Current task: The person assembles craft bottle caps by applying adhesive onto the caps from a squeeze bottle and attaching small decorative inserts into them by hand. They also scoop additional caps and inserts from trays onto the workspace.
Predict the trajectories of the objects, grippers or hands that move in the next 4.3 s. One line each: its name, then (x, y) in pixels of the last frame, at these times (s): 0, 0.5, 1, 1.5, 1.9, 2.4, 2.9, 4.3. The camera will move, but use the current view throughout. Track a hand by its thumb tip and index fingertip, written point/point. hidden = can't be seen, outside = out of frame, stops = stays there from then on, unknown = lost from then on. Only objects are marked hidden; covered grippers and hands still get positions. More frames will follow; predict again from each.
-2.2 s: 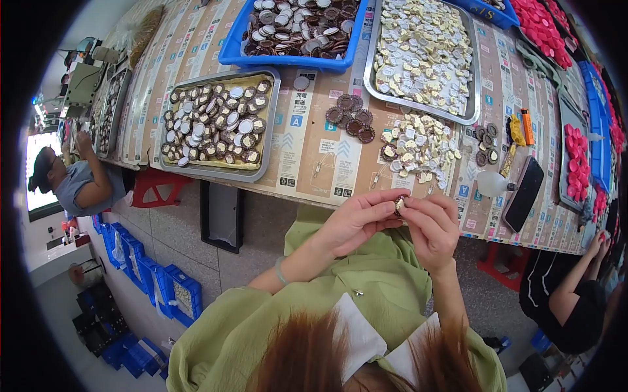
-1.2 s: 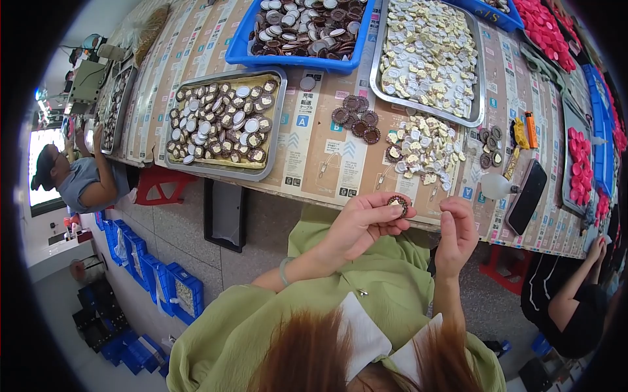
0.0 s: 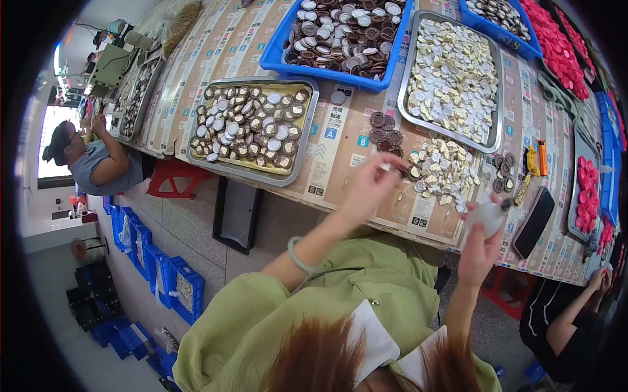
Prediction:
translucent glue squeeze bottle: (487, 218) (464, 220) (469, 246) (467, 246) (469, 244) (500, 241) (508, 211) (508, 211)
brown round cap: (403, 171) (428, 214) (422, 207) (421, 207) (423, 211) (418, 205) (407, 195) (426, 218)
left hand: (395, 176)/(401, 167) (418, 214)/(434, 200) (407, 201)/(425, 192) (407, 203)/(424, 195) (408, 207)/(425, 198) (402, 199)/(420, 194) (391, 189)/(408, 183) (414, 211)/(429, 207)
right hand: (479, 221)/(491, 198) (460, 235)/(470, 204) (457, 259)/(483, 241) (453, 255)/(480, 240) (454, 253)/(483, 240) (493, 245)/(509, 235) (502, 223)/(519, 225) (429, 231)/(431, 221)

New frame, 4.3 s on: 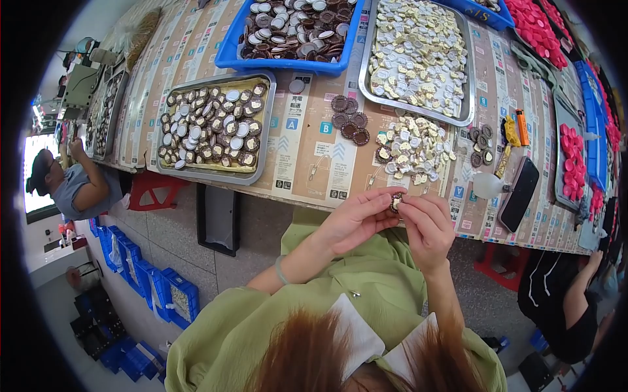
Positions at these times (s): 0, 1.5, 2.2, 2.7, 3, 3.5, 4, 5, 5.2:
translucent glue squeeze bottle: (489, 185) (489, 185) (477, 197) (442, 202) (456, 225) (443, 227) (444, 225) (487, 179) (487, 179)
brown round cap: (396, 202) (234, 113) hidden hidden hidden hidden hidden hidden hidden
brown round cap: (361, 137) (361, 137) (376, 159) (392, 184) (390, 185) (394, 190) (394, 193) (379, 183) (377, 184)
left hand: (384, 195)/(402, 189) (233, 123)/(232, 114) (379, 170)/(377, 159) (379, 183)/(394, 167) (373, 178)/(393, 167) (377, 183)/(396, 174) (377, 184)/(397, 175) (363, 176)/(381, 170) (362, 178)/(380, 171)
right hand: (403, 214)/(404, 205) (495, 211)/(499, 201) (466, 197)/(481, 178) (435, 217)/(454, 187) (441, 239)/(469, 219) (426, 239)/(457, 221) (428, 236)/(458, 221) (425, 188)/(431, 179) (413, 193)/(416, 182)

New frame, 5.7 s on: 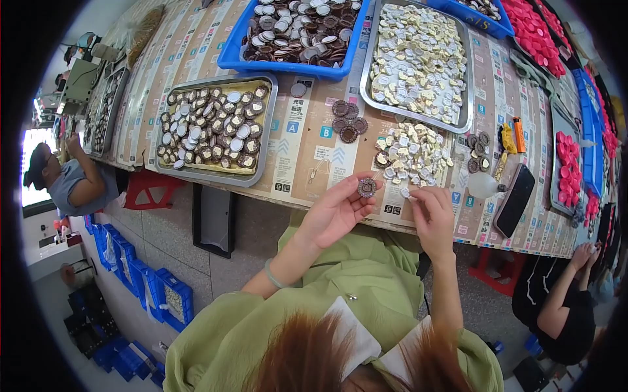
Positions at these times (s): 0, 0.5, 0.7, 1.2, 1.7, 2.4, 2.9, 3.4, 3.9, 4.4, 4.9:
translucent glue squeeze bottle: (484, 185) (484, 185) (484, 185) (484, 185) (484, 185) (484, 186) (456, 202) (449, 214) (444, 230) (445, 227) (480, 215)
brown round cap: (366, 187) (372, 190) (381, 195) (394, 205) (387, 209) hidden hidden hidden hidden hidden hidden
brown round cap: (348, 134) (348, 134) (348, 134) (348, 134) (348, 134) (348, 134) (381, 169) (390, 188) (393, 194) (391, 196) (384, 190)
small gold decorative insert: hidden (409, 198) (410, 200) (392, 206) (385, 208) hidden hidden hidden hidden hidden hidden
left hand: (351, 181)/(369, 174) (357, 183)/(374, 177) (366, 189)/(384, 183) (380, 199)/(394, 194) (387, 211)/(394, 201) (307, 130)/(305, 112) (373, 172)/(378, 168) (376, 183)/(393, 173) (377, 187)/(397, 179) (377, 188)/(396, 180) (369, 184)/(389, 176)
right hand: (415, 204)/(417, 194) (414, 207)/(416, 201) (413, 210)/(417, 203) (397, 215)/(400, 205) (436, 209)/(427, 202) (474, 195)/(501, 188) (455, 209)/(457, 189) (438, 225)/(458, 204) (427, 241)/(458, 225) (427, 234)/(457, 222) (469, 221)/(487, 214)

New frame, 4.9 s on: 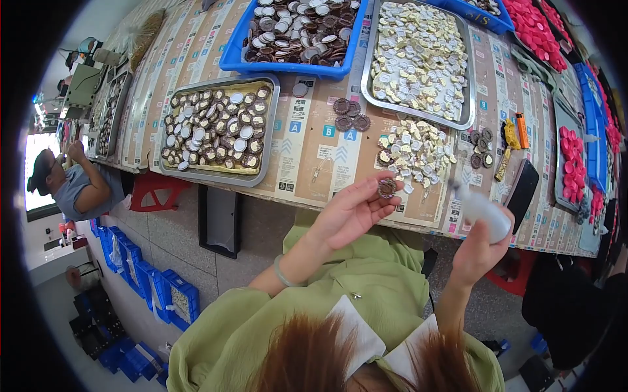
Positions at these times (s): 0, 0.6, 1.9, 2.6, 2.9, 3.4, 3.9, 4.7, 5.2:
translucent glue squeeze bottle: (483, 211) (482, 187) (482, 187) (482, 187) (482, 187) (482, 187) (483, 186) (436, 195) (457, 220)
brown round cap: (387, 187) (375, 183) (391, 197) (391, 202) (385, 202) (235, 119) hidden hidden hidden
brown round cap: (343, 122) (343, 122) (343, 122) (343, 122) (343, 122) (343, 122) (343, 122) (406, 196) (392, 186)
left hand: (371, 181)/(391, 173) (359, 177)/(376, 171) (379, 191)/(395, 186) (389, 203)/(398, 196) (385, 203)/(393, 193) (237, 126)/(237, 120) (324, 123)/(318, 111) (398, 198)/(408, 184) (379, 186)/(395, 171)
right hand: (472, 217)/(490, 210) (424, 199)/(429, 192) (398, 211)/(399, 202) (423, 202)/(407, 192) (435, 200)/(420, 192) (481, 210)/(475, 200) (479, 193)/(504, 182) (432, 207)/(436, 181) (441, 230)/(469, 216)

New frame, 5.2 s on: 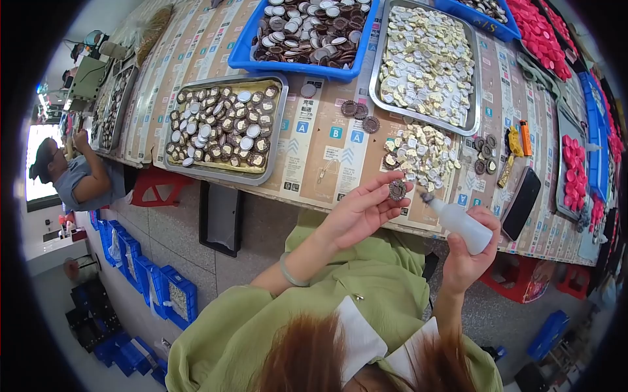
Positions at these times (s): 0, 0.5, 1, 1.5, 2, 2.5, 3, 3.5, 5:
translucent glue squeeze bottle: (461, 224) (447, 229) (450, 227) (494, 210) (486, 194) stops
brown round cap: (397, 189) (401, 195) (399, 197) (388, 184) (380, 181) (380, 183) (380, 186) (380, 188) (402, 204)
small gold decorative insert: hidden hidden hidden hidden hidden (429, 191) (426, 191) (423, 196) (401, 204)
left hand: (386, 189)/(401, 175) (388, 193)/(403, 179) (388, 195)/(404, 181) (376, 184)/(391, 171) (368, 179)/(382, 167) unknown
right hand: (446, 234)/(473, 220) (431, 235)/(459, 223) (434, 233)/(461, 223) (485, 214)/(500, 210) (457, 203)/(469, 197) (434, 201)/(437, 192) (432, 199)/(435, 192) (425, 204)/(430, 196) (404, 213)/(408, 206)

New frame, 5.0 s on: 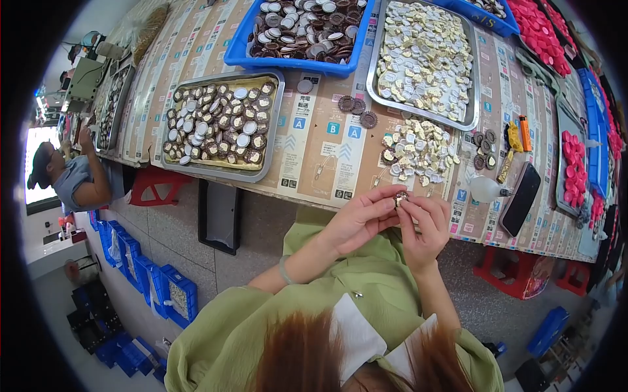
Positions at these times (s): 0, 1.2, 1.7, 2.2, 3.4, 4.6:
translucent glue squeeze bottle: (486, 189) (486, 189) (486, 189) (486, 189) (458, 224) (447, 224)
brown round cap: (400, 200) (393, 207) (357, 169) hidden hidden hidden
brown round cap: (346, 103) (346, 103) (346, 103) (346, 103) (394, 184) (395, 189)
left hand: (388, 201)/(402, 188) (393, 210)/(402, 203) (346, 170)/(355, 160) (329, 110)/(321, 97) (379, 178)/(398, 167) (380, 181)/(400, 173)
right hand: (403, 209)/(407, 202) (422, 211)/(417, 202) (435, 209)/(428, 203) (486, 202)/(511, 201) (441, 235)/(472, 219) (438, 231)/(462, 219)

